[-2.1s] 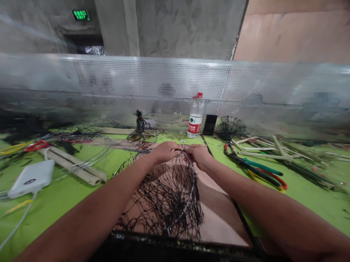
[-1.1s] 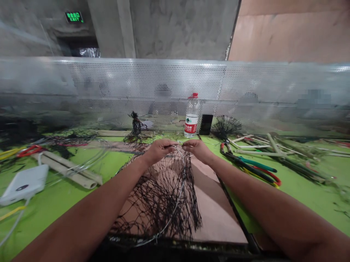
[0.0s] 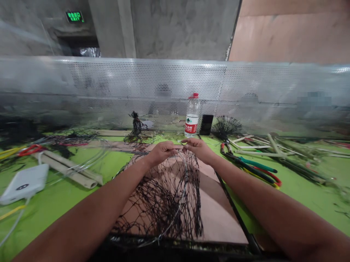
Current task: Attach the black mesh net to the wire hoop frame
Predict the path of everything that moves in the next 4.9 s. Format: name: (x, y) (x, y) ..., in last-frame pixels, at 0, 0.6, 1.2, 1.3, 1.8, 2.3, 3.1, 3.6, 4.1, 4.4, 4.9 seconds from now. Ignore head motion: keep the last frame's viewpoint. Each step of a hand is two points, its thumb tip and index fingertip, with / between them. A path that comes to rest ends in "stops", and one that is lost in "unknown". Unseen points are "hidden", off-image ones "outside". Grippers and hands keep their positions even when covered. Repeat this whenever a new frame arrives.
silver wire hoop: (177, 196) (177, 195) (176, 191) (176, 191) (175, 191) (176, 191) (178, 193) (178, 193) (178, 194) (177, 195) (169, 197)
left hand: (178, 152)/(182, 148) (177, 150)/(180, 147) (174, 146)/(175, 145) (174, 146)/(174, 145) (175, 147)/(177, 146) (178, 148)/(180, 149) (175, 155)/(176, 156) (175, 154)/(177, 154) (176, 152)/(180, 150) (177, 154)/(179, 152) (177, 151)/(178, 150)
right hand: (185, 146)/(181, 144) (185, 144)/(185, 146) (183, 147)/(183, 151) (182, 150)/(182, 154) (177, 155)/(179, 160) (177, 155)/(175, 159) (179, 165)/(176, 155) (179, 151)/(183, 158) (179, 155)/(183, 156) (182, 149)/(184, 153) (181, 152)/(178, 144)

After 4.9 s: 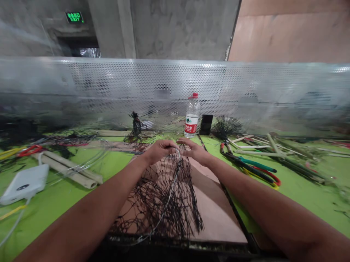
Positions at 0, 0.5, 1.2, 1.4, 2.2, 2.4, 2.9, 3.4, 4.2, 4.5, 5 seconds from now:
right hand: (180, 152)/(178, 144) (182, 150)/(179, 150) (183, 150)/(183, 150) (184, 148)/(184, 150) (181, 153)/(179, 151) (182, 153)/(180, 152) (183, 155)/(180, 153) (183, 155)/(180, 153) (185, 149)/(181, 149) (185, 148)/(184, 148) (179, 154)/(184, 159)

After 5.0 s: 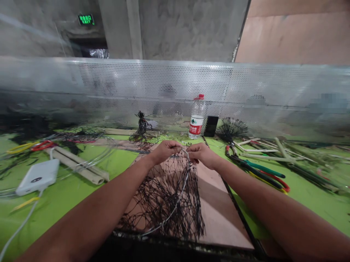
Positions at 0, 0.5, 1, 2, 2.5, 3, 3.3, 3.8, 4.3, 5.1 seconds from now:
black mesh net: (168, 196) (167, 195) (167, 197) (167, 198) (166, 198) (166, 198) (166, 197) (166, 196) (165, 195) (180, 193)
left hand: (182, 150)/(184, 149) (182, 148)/(183, 148) (180, 154)/(182, 154) (183, 155)/(183, 156) (181, 155)/(183, 154) (183, 155)/(185, 153) (181, 151)/(183, 149) (179, 147)/(181, 145) (178, 147)/(180, 145) (184, 144)/(188, 143)
right hand: (185, 155)/(189, 159) (182, 155)/(181, 156) (188, 149)/(189, 148) (188, 161)/(183, 156) (184, 155)/(184, 159) (185, 154)/(186, 157) (188, 146)/(186, 146) (189, 156)/(182, 158) (187, 147)/(184, 145) (190, 149)/(192, 151)

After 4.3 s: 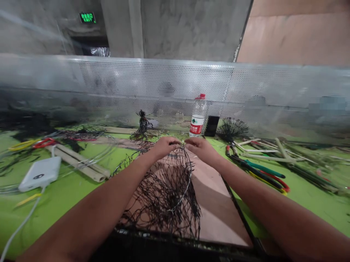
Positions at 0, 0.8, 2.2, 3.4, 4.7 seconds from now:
black mesh net: (165, 194) (180, 192) (184, 198) (185, 200) (181, 197)
silver wire hoop: (180, 189) (182, 193) (173, 205) stops
left hand: (179, 146)/(181, 144) (185, 143)/(189, 142) (184, 153)/(189, 153) (185, 151)/(190, 147) (187, 154)/(192, 146)
right hand: (187, 146)/(185, 144) (190, 148)/(193, 150) (192, 159)/(192, 157) (189, 152)/(192, 155) (198, 152)/(198, 143)

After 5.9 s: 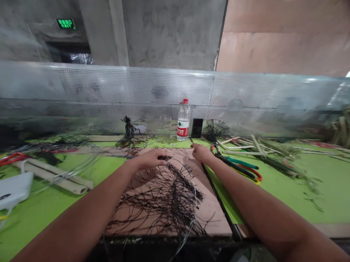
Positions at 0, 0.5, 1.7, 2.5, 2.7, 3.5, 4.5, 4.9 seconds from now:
silver wire hoop: (156, 211) (154, 214) (157, 212) (154, 207) (154, 207) (155, 206) (164, 207) (155, 204)
left hand: (166, 164)/(172, 158) (167, 178)/(178, 169) (168, 172)/(177, 166) (165, 155)/(170, 150) (166, 156)/(170, 151) (164, 143)/(166, 147) (174, 158)/(176, 159) (164, 145)/(165, 142)
right hand: (195, 152)/(191, 147) (193, 154)/(189, 151) (178, 144)/(174, 144) (179, 138)/(180, 138) (177, 132)/(178, 133) (188, 163)/(186, 163) (174, 160)/(175, 163) (191, 143)/(194, 144)

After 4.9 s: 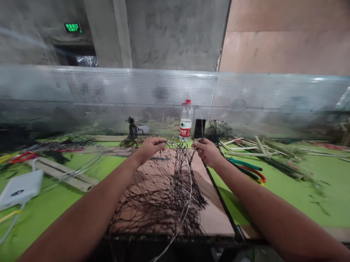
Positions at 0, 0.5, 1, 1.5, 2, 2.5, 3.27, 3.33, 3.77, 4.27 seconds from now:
black mesh net: (167, 196) (172, 190) (172, 188) (173, 195) (173, 197) stops
silver wire hoop: (159, 202) (163, 190) (167, 191) (161, 204) (162, 208) (164, 212) (163, 211) (163, 211) (165, 211) (166, 214)
left hand: (167, 145)/(168, 142) (161, 140)/(161, 139) (162, 141)/(162, 139) (169, 148)/(171, 145) (173, 150)/(176, 148) (175, 152)/(180, 149) (175, 154)/(176, 155) (175, 153)/(175, 155) (175, 154)/(177, 156) (173, 152)/(174, 155)
right hand: (194, 143)/(196, 144) (196, 144)/(193, 148) (197, 142)/(196, 148) (223, 130)/(209, 140) (192, 149)/(190, 145) (184, 158)/(185, 159) (186, 156)/(188, 159) (185, 156)/(186, 158) (186, 153)/(187, 156) (193, 144)/(190, 147)

